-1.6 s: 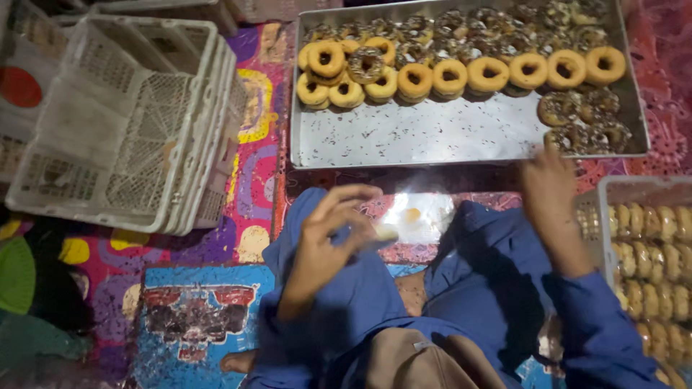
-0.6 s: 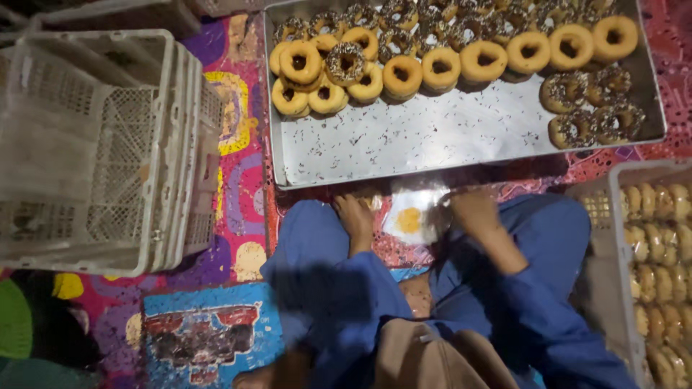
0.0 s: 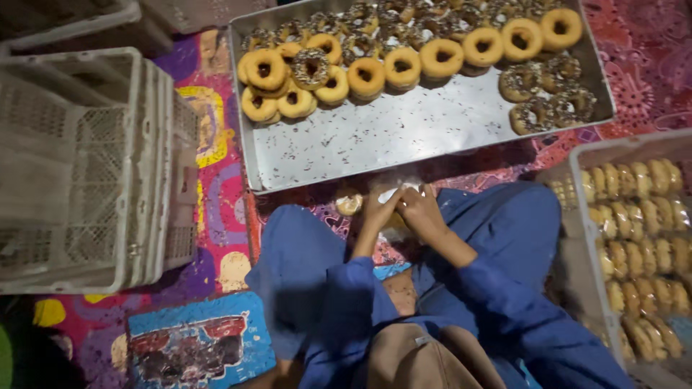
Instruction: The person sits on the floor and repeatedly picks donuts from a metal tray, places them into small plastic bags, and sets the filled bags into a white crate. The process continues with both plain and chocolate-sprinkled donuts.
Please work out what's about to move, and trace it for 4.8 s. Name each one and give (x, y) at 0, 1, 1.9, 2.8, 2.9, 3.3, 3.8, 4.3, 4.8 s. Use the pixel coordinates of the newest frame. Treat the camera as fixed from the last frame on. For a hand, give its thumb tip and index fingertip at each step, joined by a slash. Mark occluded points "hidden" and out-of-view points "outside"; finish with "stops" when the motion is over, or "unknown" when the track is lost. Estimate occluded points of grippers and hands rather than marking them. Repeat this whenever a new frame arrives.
chocolate-sprinkled donut: (531, 117) (503, 109) (366, 197) (439, 239) (424, 239) (359, 224) (349, 207) (351, 201) (354, 195)
clear plastic bag with yellow logo: (397, 201) (352, 180) (357, 190) (435, 232) (421, 232) (359, 223) (349, 207) (351, 201) (354, 195)
left hand: (407, 186)/(405, 186) (328, 181)/(338, 170) (356, 191)/(365, 153) (426, 253)/(426, 242) (407, 256)/(411, 241) (342, 183)/(339, 188) (337, 204)/(330, 208) (367, 192)/(361, 184) (373, 214)/(364, 202)
right hand: (399, 209)/(394, 202) (487, 125)/(518, 121) (405, 206)/(416, 200) (436, 251)/(442, 239) (443, 234)/(441, 228) (387, 193)/(383, 183) (385, 193)/(395, 193) (389, 188)/(392, 187) (387, 188)/(392, 185)

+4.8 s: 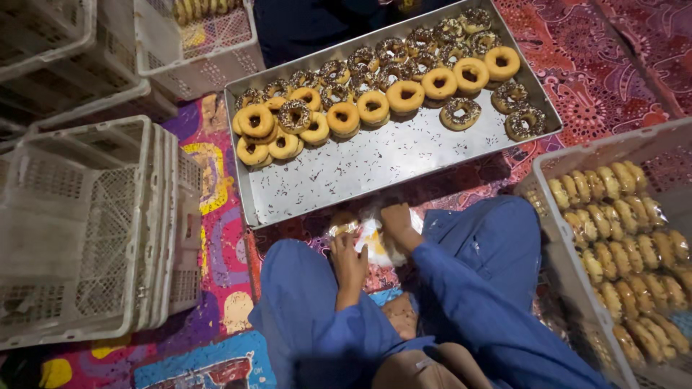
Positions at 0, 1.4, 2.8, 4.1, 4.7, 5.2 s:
chocolate-sprinkled donut: (460, 112) (460, 112) (431, 147) (433, 263) (386, 238) (329, 236)
clear plastic bag with yellow logo: (378, 240) (410, 234) (341, 209) (435, 262) (386, 237) (329, 234)
left hand: (367, 246)/(357, 235) (407, 226)/(412, 225) (314, 208)/(328, 196) (411, 234)/(406, 223) (385, 265)/(385, 256) (314, 228)/(305, 227)
right hand: (378, 220)/(383, 217) (417, 240)/(410, 234) (434, 157)/(438, 134) (443, 228)/(430, 215) (412, 246)/(409, 236) (347, 226)/(346, 227)

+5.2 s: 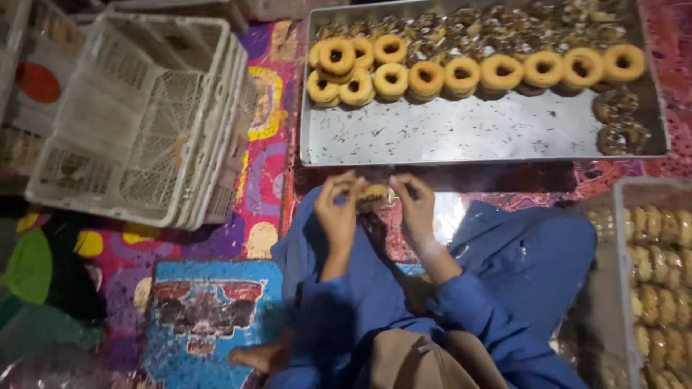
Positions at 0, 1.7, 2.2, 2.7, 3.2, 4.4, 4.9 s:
chocolate-sprinkled donut: (371, 197) outside hidden hidden hidden hidden hidden
clear plastic bag with yellow logo: (371, 194) outside hidden hidden hidden hidden hidden
clear plastic bag with yellow logo: (428, 221) (428, 221) (428, 221) (428, 221) (428, 221) (538, 195) (394, 197)
left hand: (360, 184)/(351, 181) (478, 278)/(491, 242) (392, 237)/(406, 236) (402, 240)/(415, 237) (371, 240)/(382, 233) (492, 242)/(474, 206) (376, 193)/(380, 183)
right hand: (390, 193)/(387, 193) (671, 333)/outside outside outside outside (488, 235)/(496, 209) (588, 138)/(638, 146)

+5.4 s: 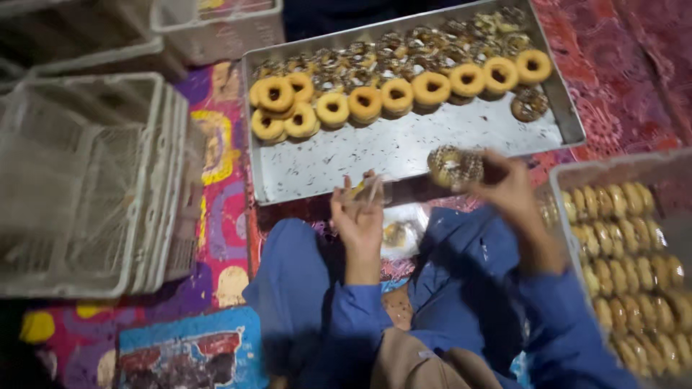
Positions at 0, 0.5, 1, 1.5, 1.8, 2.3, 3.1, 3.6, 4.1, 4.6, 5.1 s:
chocolate-sprinkled donut: (455, 168) (386, 213) (380, 211) (434, 250) (418, 259) (396, 258) (380, 249) (392, 254) (350, 281) (324, 273) (340, 237)
clear plastic bag with yellow logo: (359, 191) (378, 208) (379, 210) (432, 249) (416, 260) (394, 260) (380, 251) (391, 254) (352, 277) (324, 273) (340, 238)
left hand: (336, 193)/(348, 181) (358, 211)/(360, 183) (377, 213)/(386, 186) (421, 268)/(413, 253) (409, 272)/(404, 264) (378, 282)/(377, 270) (377, 272)/(372, 265) (382, 263)/(382, 257) (333, 254)/(335, 247) (308, 265)/(305, 277) (360, 216)/(354, 207)
right hand: (461, 190)/(464, 160) (398, 243)/(408, 201) (406, 233)/(413, 218) (450, 247)/(446, 244) (417, 271)/(417, 252) (394, 293)/(389, 265) (396, 276)/(383, 257) (399, 275)/(391, 262) (409, 273)/(400, 232) (365, 263)/(355, 265) (387, 222)/(389, 218)

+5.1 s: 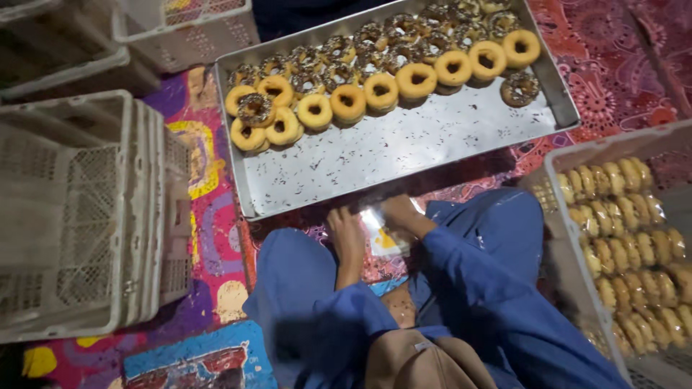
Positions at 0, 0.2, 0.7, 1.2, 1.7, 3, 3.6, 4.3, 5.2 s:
chocolate-sprinkled donut: (335, 242) (341, 227) (341, 227) (341, 227) (341, 227) (341, 227) (341, 227) hidden (339, 229)
chocolate-sprinkled donut: (520, 89) (520, 89) (520, 89) (487, 112) (399, 224) (393, 233) (360, 248) (333, 260) (385, 240)
clear plastic bag with yellow logo: (335, 242) (341, 227) (341, 227) (341, 227) (341, 227) (341, 227) (341, 227) hidden (339, 229)
clear plastic bag with yellow logo: (385, 232) (386, 217) (388, 195) (341, 191) (359, 214) (399, 249) (418, 299) (331, 257) (384, 241)
left hand: (354, 216)/(347, 207) (381, 208)/(378, 205) (350, 178)/(361, 177) (310, 188)/(321, 176) (338, 199)/(342, 178) (347, 223)/(343, 201) (390, 268)/(387, 262) (311, 215)/(308, 222) (344, 226)/(337, 223)
right hand: (382, 218)/(384, 214) (388, 224)/(386, 220) (450, 185)/(443, 168) (479, 114)/(494, 111) (406, 237)/(415, 199) (401, 245)/(393, 234) (400, 273)/(398, 260) (346, 210)/(344, 214) (388, 244)/(387, 230)

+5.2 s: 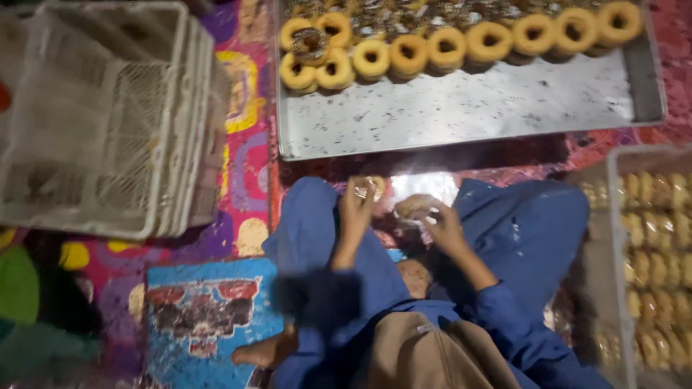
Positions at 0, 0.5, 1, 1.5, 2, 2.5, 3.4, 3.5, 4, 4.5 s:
chocolate-sprinkled donut: (370, 189) (448, 219) (648, 209) hidden hidden hidden hidden hidden hidden hidden
chocolate-sprinkled donut: (414, 209) (466, 224) (679, 204) (633, 183) stops
chocolate-sprinkled donut: (309, 45) (309, 45) (309, 45) (309, 45) (309, 45) (309, 45) (376, 190) (391, 193) (386, 158) (428, 241)
clear plastic bag with yellow logo: (370, 189) (448, 219) (648, 209) hidden hidden hidden hidden hidden hidden hidden
clear plastic bag with yellow logo: (414, 209) (466, 224) (679, 204) (633, 183) stops
clear plastic bag with yellow logo: hidden (429, 200) (429, 200) (429, 200) (413, 206) (474, 171) (313, 170) (338, 168) (384, 165) (432, 246)
left hand: (373, 188)/(367, 184) (433, 197)/(455, 212) (494, 202)/(521, 206) (298, 210)/(309, 204) (348, 230)/(360, 225) (489, 241)/(501, 216) (293, 172)/(305, 161) (320, 166)/(333, 158) (387, 169)/(403, 125) (415, 178)/(418, 163)
right hand: (414, 214)/(416, 200) (470, 227)/(489, 196) (616, 197)/(672, 188) (538, 193)/(535, 187) (408, 185)/(412, 177) (470, 216)/(470, 188) (393, 204)/(448, 126) (410, 222)/(463, 146) (409, 192)/(481, 129) (443, 219)/(429, 173)

